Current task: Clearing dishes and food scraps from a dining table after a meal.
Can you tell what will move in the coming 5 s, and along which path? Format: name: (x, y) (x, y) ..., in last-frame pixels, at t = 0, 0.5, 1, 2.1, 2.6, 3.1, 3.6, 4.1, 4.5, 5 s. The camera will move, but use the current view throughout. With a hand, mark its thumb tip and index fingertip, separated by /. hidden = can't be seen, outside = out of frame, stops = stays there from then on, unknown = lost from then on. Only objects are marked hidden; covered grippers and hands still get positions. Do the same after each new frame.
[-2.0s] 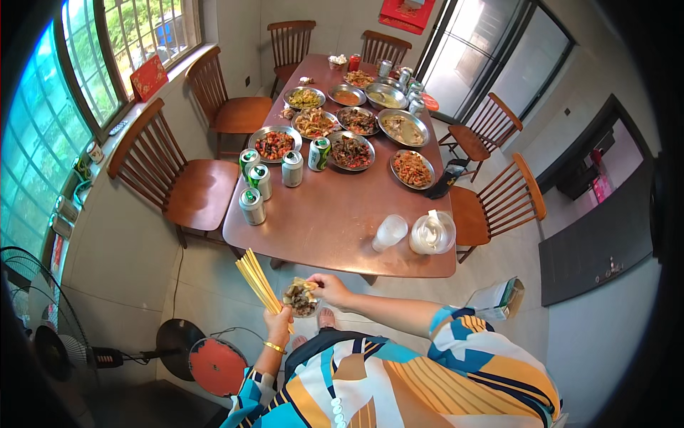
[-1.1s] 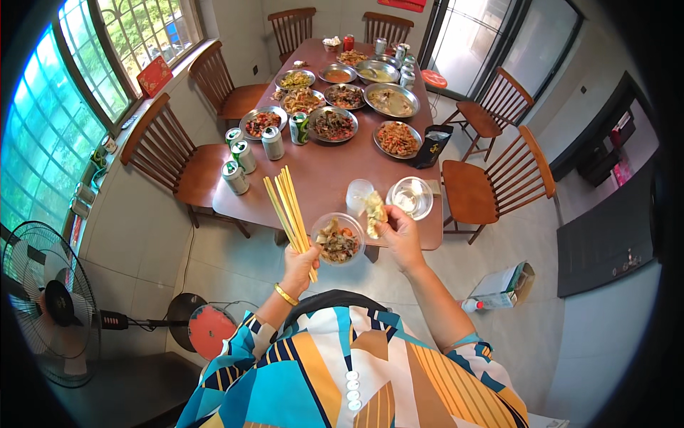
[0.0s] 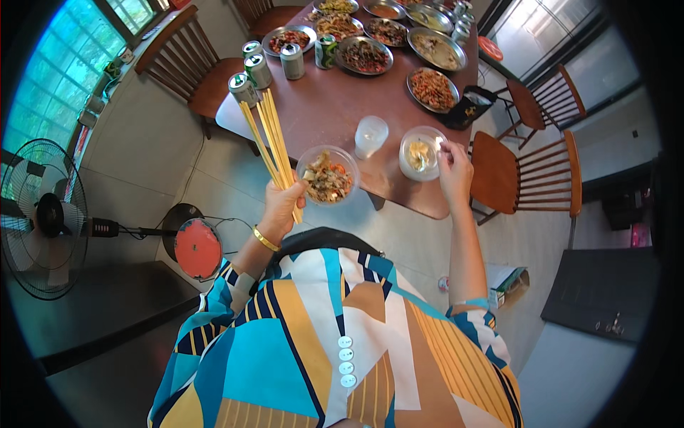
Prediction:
bundle of wooden chopsticks: (275, 152) (281, 127) (282, 122) (432, 126) (434, 108) (461, 117) (461, 104) (469, 150) (442, 53) (189, 133)
clear plastic bowl of food scraps: (327, 175) (321, 146) (321, 131) stops
yellow-stained crumpled tissue: (419, 154) (419, 154) (419, 154) (458, 223) (453, 216) (446, 200) (438, 180) (419, 164) (408, 155) (408, 155)
clear plastic bowl: (424, 152) (424, 152) (424, 152) (470, 225) (466, 217) (456, 190) (452, 177) (421, 160) (423, 153) (415, 155)
clear plastic bowl: hidden hidden hidden (420, 163) (416, 153) (457, 169) (461, 154) (444, 121) (438, 106) (237, 142)
white tissue wad: hidden hidden hidden (434, 170) (434, 170) (461, 182) (462, 170) (431, 153) (435, 150) (418, 155)
left hand: (305, 182)/(298, 178) (308, 152)/(301, 150) (302, 143)/(294, 142) (406, 140)/(407, 136) (411, 130)/(404, 125) (446, 149)/(439, 145) (448, 138)/(441, 132) (441, 124)/(440, 123) (417, 93)/(411, 83) (219, 153)/(213, 154)
right hand: (438, 155)/(442, 147) (459, 199)/(460, 193) (444, 167)/(450, 169) (471, 238)/(472, 239) (469, 229)/(470, 230) (468, 201)/(470, 198) (461, 191)/(462, 185) (437, 158)/(437, 162) (434, 157)/(434, 157) (441, 197)/(440, 192)

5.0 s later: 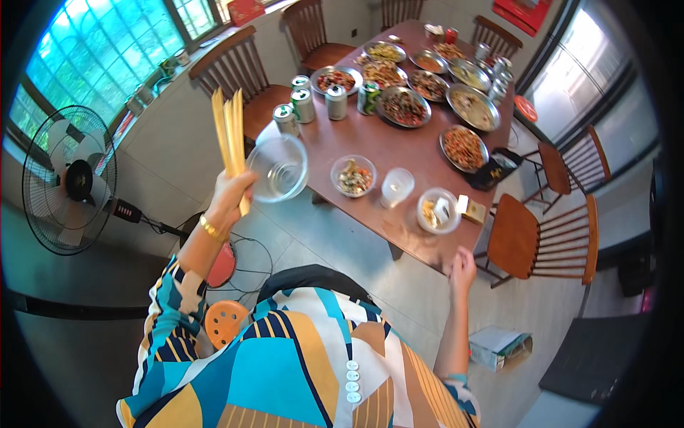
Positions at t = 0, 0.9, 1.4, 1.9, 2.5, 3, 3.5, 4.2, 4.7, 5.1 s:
bundle of wooden chopsticks: (233, 148) (188, 123) (213, 84) (216, 68) (259, 53) (281, 33) (305, 26) (347, 26) (337, 23) (344, 23)
clear plastic bowl: (276, 168) (218, 132) (232, 98) (231, 82) (269, 69) (291, 48) (316, 40) (355, 40) (345, 37) (350, 37)
left hand: (257, 174)/(251, 173) (204, 136)/(200, 136) (221, 99)/(218, 99) (221, 82)/(219, 81) (260, 68)/(257, 67) (283, 47)/(280, 47) (309, 38)/(305, 38) (346, 38)/(345, 37) (336, 35)/(335, 33) (343, 35)/(341, 33)
right hand: (457, 255)/(458, 250) (361, 233)/(360, 227) (299, 101)/(303, 87) (300, 97)/(309, 80) (309, 104)/(321, 91) (295, 93)/(313, 82) (279, 100)/(291, 93) (349, 59)/(356, 59) (376, 63)/(381, 66) (379, 69)/(382, 73)

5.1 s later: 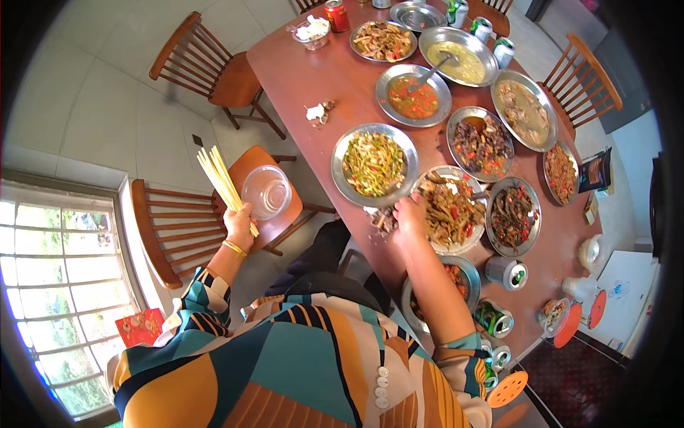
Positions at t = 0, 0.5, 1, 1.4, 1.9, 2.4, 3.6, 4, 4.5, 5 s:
bundle of wooden chopsticks: (226, 188) (241, 145) (230, 155) (236, 162) (241, 164) (261, 159) (275, 133) (275, 132) (275, 138) (277, 139)
clear plastic bowl: (266, 193) (272, 162) (261, 164) (265, 171) (271, 171) (291, 171) (301, 150) (301, 150) (302, 157) (304, 159)
metal plate of green vegetables: (374, 164) (374, 159) (350, 84) (334, 74) stops
white paper napkin: (313, 29) (313, 29) (313, 29) (313, 29) (325, 30) (354, 59) (301, 128) (301, 122) (408, 134) (406, 140)
small clump of tissue and bones: (320, 111) (320, 111) (320, 111) (320, 111) (320, 111) (320, 111) (284, 138) (295, 148) (297, 157) (299, 158)
left hand: (252, 202)/(247, 204) (257, 165)/(255, 164) (248, 170)/(244, 171) (254, 175)/(248, 177) (259, 177)/(254, 179) (274, 175)/(271, 178) (289, 152)/(285, 154) (289, 153)/(285, 153) (289, 160)/(284, 159) (290, 161)/(285, 159)
right hand: (402, 197)/(407, 193) (401, 191)/(395, 192) (373, 107)/(371, 108) (355, 87)/(365, 97) (333, 28)/(337, 28) (364, 63)/(367, 63) (313, 135)/(305, 122) (311, 130)/(305, 120) (418, 134)/(412, 135) (416, 139)/(414, 141)

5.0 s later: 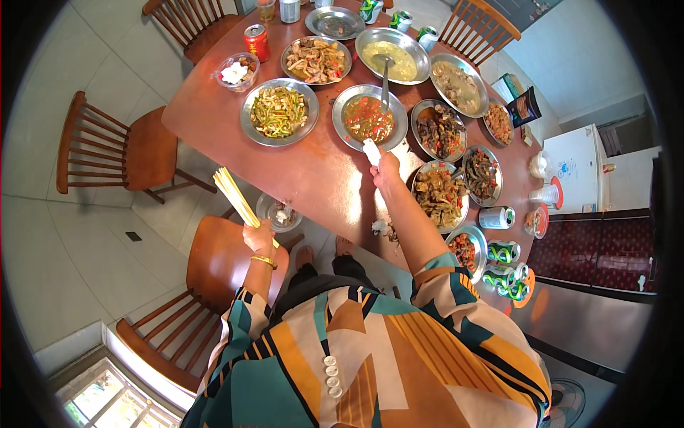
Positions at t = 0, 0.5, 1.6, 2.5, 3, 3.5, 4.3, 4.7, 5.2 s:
bundle of wooden chopsticks: (242, 203) (241, 208) (236, 216) (241, 215) (245, 217) (248, 215) (246, 219) (253, 214) (255, 219)
clear plastic bowl: (279, 211) (280, 214) (275, 212) (279, 215) (284, 218) (287, 219) (286, 223) (292, 226) (293, 230)
metal plate of red chili sauce: (370, 119) (343, 149) (213, 120) (211, 112) stops
white paper napkin: (371, 152) (362, 183) (227, 147) (366, 108) (328, 105) (338, 128) (379, 119) hidden hidden
small clump of tissue and bones: (282, 214) (282, 219) (271, 214) (280, 216) (287, 217) (290, 220) (290, 226) (297, 227) (296, 231)
left hand: (267, 219)/(260, 220) (266, 223)/(261, 226) (266, 224)/(260, 228) (269, 229)/(261, 229) (274, 230)/(268, 232) (276, 230)/(272, 231) (274, 235)/(266, 233) (279, 235)/(271, 232) (279, 238)/(272, 236)
right hand: (378, 146)/(376, 149) (366, 173)/(365, 178) (229, 137)/(226, 140) (363, 113)/(367, 110) (343, 114)/(332, 102) (351, 134)/(343, 124) (380, 134)/(376, 124) (383, 153)/(383, 153) (405, 152)/(406, 153)

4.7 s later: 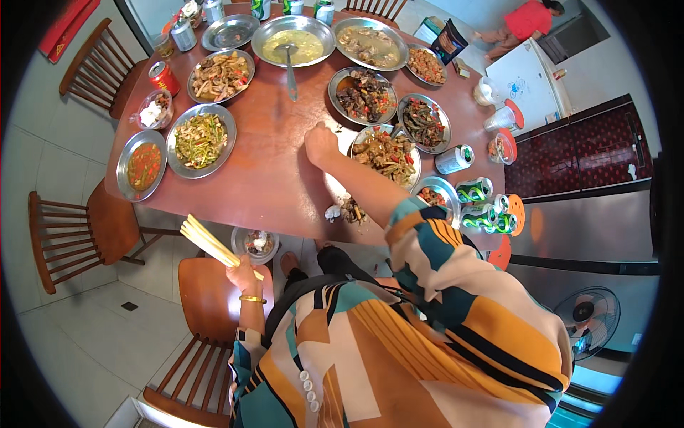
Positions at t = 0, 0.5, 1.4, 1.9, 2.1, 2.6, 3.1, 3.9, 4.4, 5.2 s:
bundle of wooden chopsticks: (216, 245) (220, 249) (228, 250) (234, 241) (240, 237) (249, 235) (247, 231) (245, 231) (247, 232) (234, 237)
clear plastic bowl: (255, 243) (258, 246) (267, 240) (275, 240) (282, 240) (292, 239) (289, 236) (286, 235) (285, 241) (274, 238)
white paper napkin: hidden hidden (260, 187) (335, 212) (387, 207) (348, 192) (297, 202) (337, 214) (285, 234) (272, 211)
small clump of tissue and bones: (259, 243) (260, 246) (267, 241) (275, 241) (281, 241) (290, 243) hidden hidden hidden hidden
pile of bones and food scraps: (347, 211) (347, 211) (347, 211) (347, 211) (347, 211) (333, 212) (286, 235) (286, 248) (280, 254) (272, 251)
left hand: (247, 256)/(239, 256) (248, 259)/(241, 260) (259, 252)/(253, 254) (264, 251)/(258, 252) (269, 250)/(264, 250) (281, 247)/(275, 248) (278, 239)/(273, 242) (277, 242)/(269, 244) (278, 243)/(272, 246) (267, 246)/(260, 249)
right hand: (314, 140)/(316, 139) (337, 130)/(339, 130) (279, 197)/(259, 191) (345, 213)/(337, 205) (388, 211)/(388, 200) (351, 203)/(344, 189) (308, 222)/(296, 209) (344, 221)/(341, 206) (297, 239)/(287, 231) (289, 210)/(272, 206)

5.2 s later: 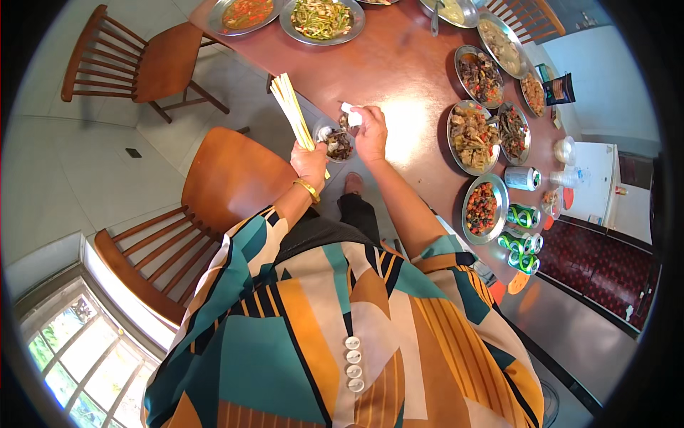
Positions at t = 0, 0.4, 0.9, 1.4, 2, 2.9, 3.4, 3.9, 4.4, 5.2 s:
bundle of wooden chopsticks: (296, 119) (295, 120) (301, 120) (308, 124) (320, 128) (306, 122) (293, 133) (284, 145) (280, 125) (290, 122)
clear plastic bowl: (335, 142) (335, 144) (340, 148) (343, 153) (355, 160) (343, 150) (337, 149) (329, 152) (323, 134) (331, 141)
white paper napkin: (352, 114) (399, 131) (382, 123) (440, 174) (454, 174) (364, 121) (360, 94) (393, 16) (334, 97) (350, 112)
pile of bones and food scraps: (338, 144) (336, 146) (341, 151) (345, 156) (355, 163) (346, 152) (338, 151) (330, 152) (326, 136) (333, 143)
left hand: (322, 145)/(314, 144) (322, 145)/(314, 145) (326, 148)/(319, 146) (330, 154)/(322, 151) (339, 160)/(332, 156) (330, 152)/(323, 151) (323, 157)/(316, 155) (316, 164)/(308, 162) (313, 144)/(304, 143) (317, 146)/(310, 145)
right hand: (367, 124)/(355, 110) (399, 123)/(396, 114) (383, 133)/(382, 123) (435, 179)/(439, 173) (444, 182)/(459, 176) (377, 134)/(374, 118) (379, 96)/(379, 89) (393, 23)/(393, 14) (349, 106)/(336, 93) (362, 116)/(355, 108)

